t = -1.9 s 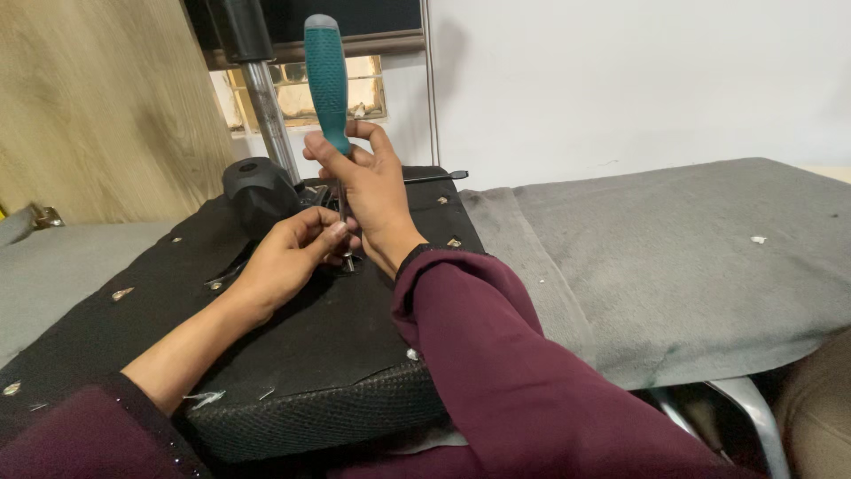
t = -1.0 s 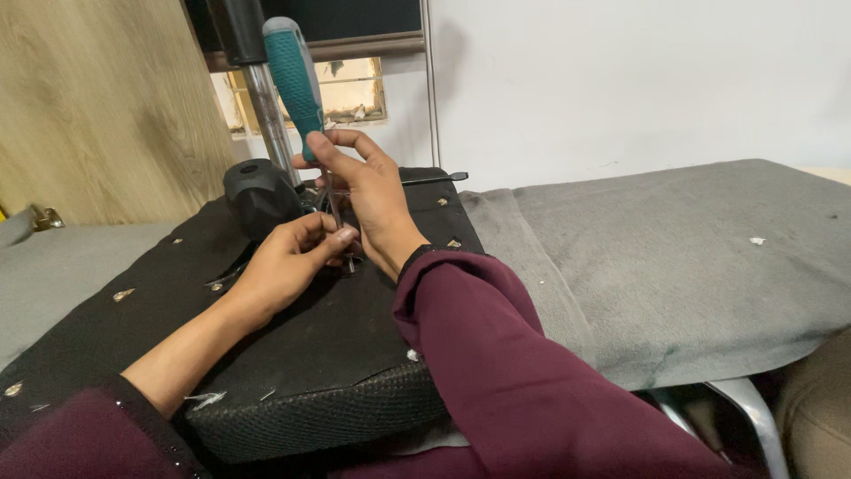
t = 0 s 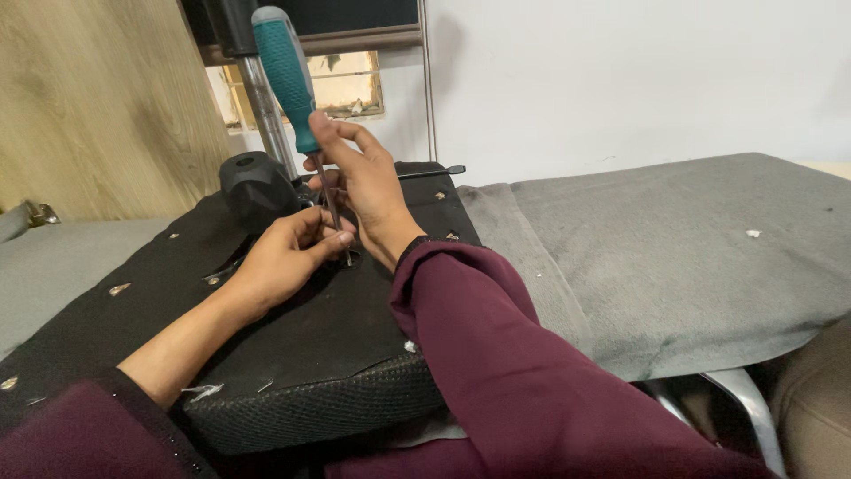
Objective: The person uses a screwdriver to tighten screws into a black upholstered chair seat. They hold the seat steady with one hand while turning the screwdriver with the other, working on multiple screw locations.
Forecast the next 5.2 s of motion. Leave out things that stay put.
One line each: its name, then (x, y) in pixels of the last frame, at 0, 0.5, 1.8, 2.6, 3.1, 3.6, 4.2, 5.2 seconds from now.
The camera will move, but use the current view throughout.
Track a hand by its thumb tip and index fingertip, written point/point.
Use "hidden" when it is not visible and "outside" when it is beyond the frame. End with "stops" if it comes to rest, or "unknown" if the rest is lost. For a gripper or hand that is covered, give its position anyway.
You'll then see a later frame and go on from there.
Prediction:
teal and grey screwdriver: (300, 109) (317, 106) (292, 111) (320, 113) (320, 106) (315, 101) (318, 108) (319, 107)
left hand: (348, 237)/(352, 236) (347, 231)/(347, 246) (337, 217)/(343, 211) (333, 222)/(345, 213) (336, 226)/(347, 228) (345, 249)/(353, 227) (347, 256)/(354, 231) (345, 258)/(356, 229)
right hand: (325, 128)/(317, 140) (327, 117)/(318, 140) (300, 146)/(303, 130) (335, 123)/(313, 136) (313, 124)/(308, 124) (316, 119)/(301, 123) (329, 90)/(307, 95) (332, 98)/(310, 105)

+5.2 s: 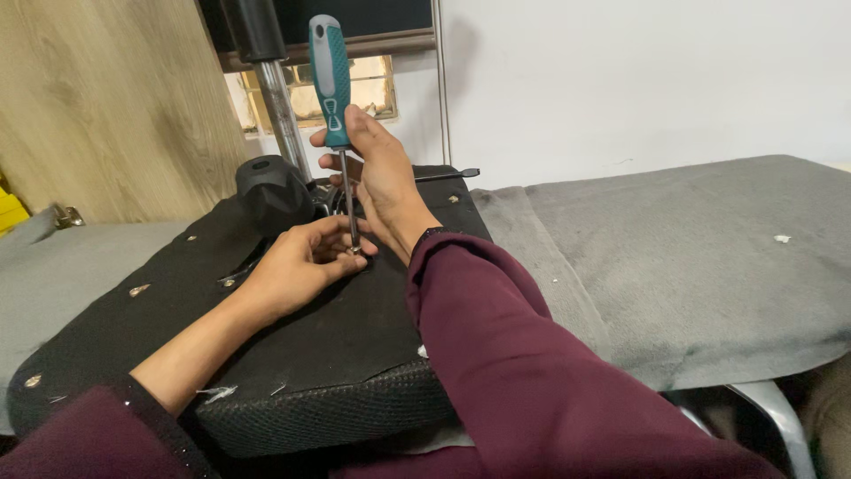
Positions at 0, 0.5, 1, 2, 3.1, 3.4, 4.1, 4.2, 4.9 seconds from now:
left hand: (359, 261)/(370, 233) (359, 260)/(365, 239) (359, 258)/(365, 233) (359, 254)/(366, 237) (359, 259)/(368, 237) (360, 262)/(365, 237) (366, 259)/(359, 248) (364, 260)/(360, 246) (365, 261)/(367, 246)
right hand: (348, 103)/(326, 109) (341, 111)/(317, 109) (341, 105)/(323, 117) (331, 113)/(320, 119) (332, 119)/(327, 119) (333, 121)/(324, 124) (337, 122)/(322, 113) (339, 117)/(324, 121) (340, 108)/(320, 112)

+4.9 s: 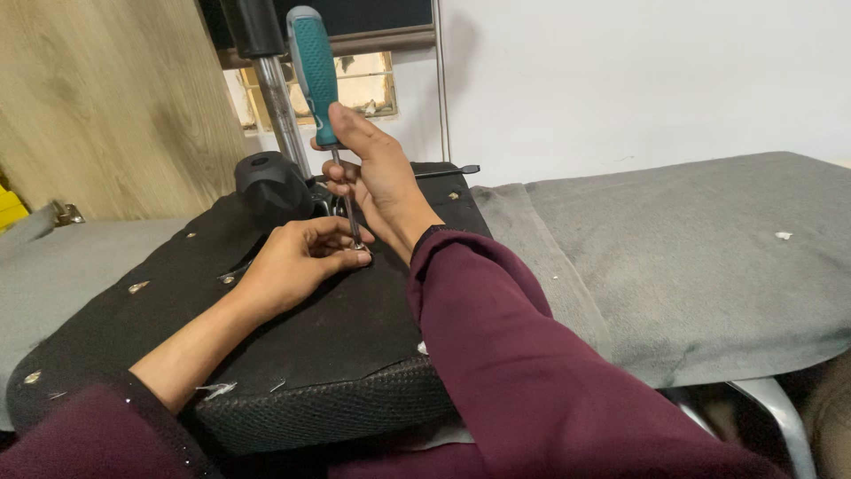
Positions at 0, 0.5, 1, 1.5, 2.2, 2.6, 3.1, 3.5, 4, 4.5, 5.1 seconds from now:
teal and grey screwdriver: (323, 105) (329, 108) (343, 115) (360, 169) (526, 180) (585, 222) (581, 218) (533, 142) (461, 113) (462, 105) (455, 109)
long silver screw: (360, 249) (363, 249) (352, 240) (359, 230) (480, 204) (535, 244) (533, 255) (533, 255) hidden hidden hidden
left hand: (363, 259)/(366, 244) (364, 260)/(361, 246) (351, 232)/(361, 229) (358, 249)/(360, 216) (364, 251)/(369, 231) (365, 255)/(377, 237) stops
right hand: (337, 104)/(317, 109) (346, 108)/(331, 114) (360, 105)/(340, 106) (354, 206)/(365, 196) (492, 200)/(504, 198) (543, 239)/(560, 240) (546, 232)/(563, 238) (518, 148)/(520, 152) (464, 112)/(453, 108) (465, 107)/(455, 99) (451, 109)/(446, 114)

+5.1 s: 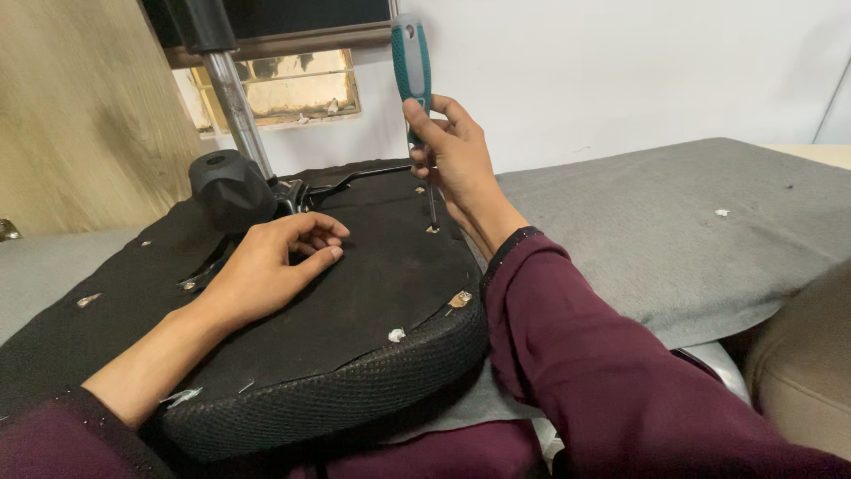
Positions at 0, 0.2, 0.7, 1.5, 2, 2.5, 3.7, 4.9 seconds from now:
teal and grey screwdriver: (418, 101) (418, 108) (418, 103) (407, 104) (401, 116) (414, 107) (415, 94) (418, 96)
left hand: (337, 254)/(343, 233) (335, 253)/(341, 234) (331, 252)/(337, 233) (377, 231)/(372, 216) (416, 234)/(409, 215) (396, 227)/(381, 225) (403, 213)/(389, 214) (434, 197)/(432, 213)
right hand: (414, 101)/(409, 106) (429, 103)/(418, 104) (423, 101)/(412, 98) (421, 107)/(398, 105) (416, 118)/(402, 109) (433, 106)/(410, 107) (438, 89)/(402, 107) (428, 101)/(407, 108)

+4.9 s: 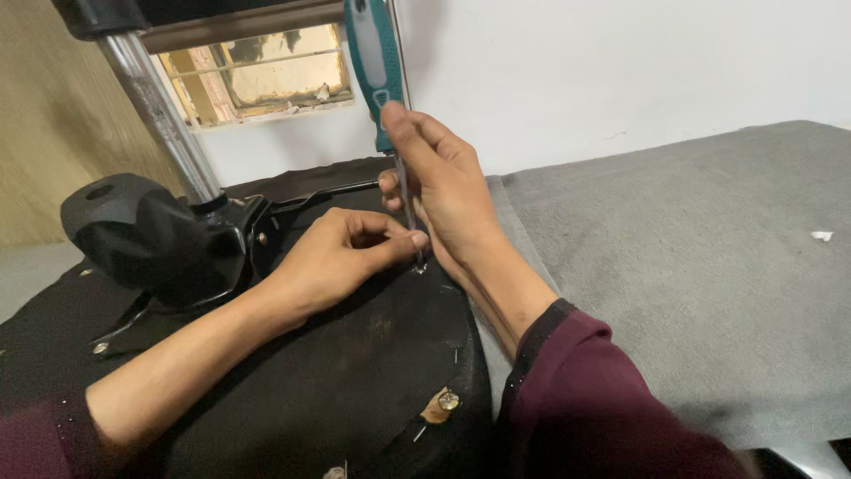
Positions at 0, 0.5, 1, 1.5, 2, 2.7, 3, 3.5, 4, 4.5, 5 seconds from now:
teal and grey screwdriver: (384, 104) (371, 105) (373, 99) (363, 99) (361, 102) (373, 107) (385, 96) (378, 109) (381, 116) (394, 112) (389, 112)
left hand: (413, 244)/(414, 262) (410, 231)/(415, 242) (404, 234)/(413, 245) (403, 232)/(415, 243) (401, 236)/(409, 244) (402, 238)/(407, 234) (402, 236)/(409, 234) (398, 223)/(421, 214) (399, 226)/(421, 202) (407, 237)/(426, 220) (405, 235)/(428, 223)
right hand: (396, 114)/(372, 121) (385, 110)/(362, 131) (365, 98)/(358, 123) (351, 98)/(361, 108) (345, 109)/(365, 106) (352, 120)/(361, 124) (377, 110)/(377, 125) (380, 111)/(379, 112) (343, 50)/outside outside outside

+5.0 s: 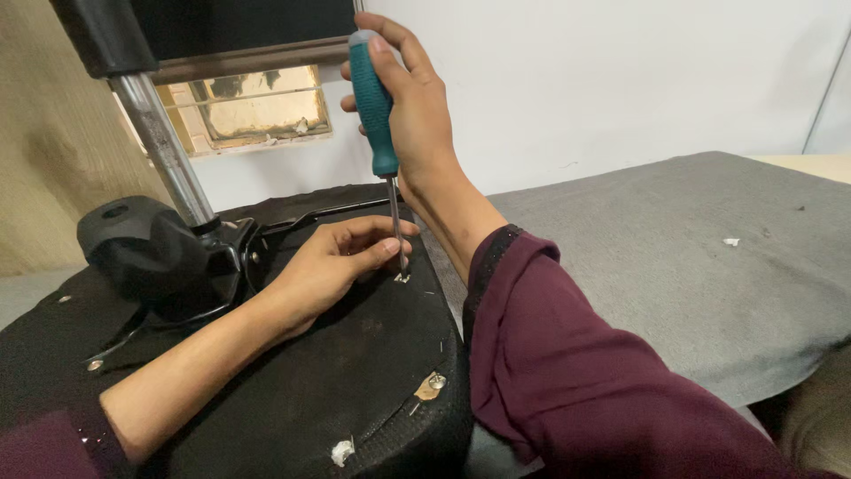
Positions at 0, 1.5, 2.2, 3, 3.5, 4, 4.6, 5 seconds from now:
teal and grey screwdriver: (382, 144) (374, 139) (356, 143) (366, 138) (376, 134) (368, 132) (384, 140) (384, 144)
left hand: (394, 245)/(413, 236) (390, 240)/(407, 250) (390, 245)/(398, 248) (389, 253)/(395, 248) (391, 250)/(404, 240) (388, 249)/(398, 242) (389, 241)/(398, 230) (390, 249)/(402, 232)
right hand: (370, 37)/(357, 18) (381, 134)/(370, 147) (370, 139)/(361, 152) (355, 159)/(384, 152) (368, 151)/(375, 143) (366, 152)/(376, 137) (366, 155)/(380, 147) (361, 154)/(382, 142)

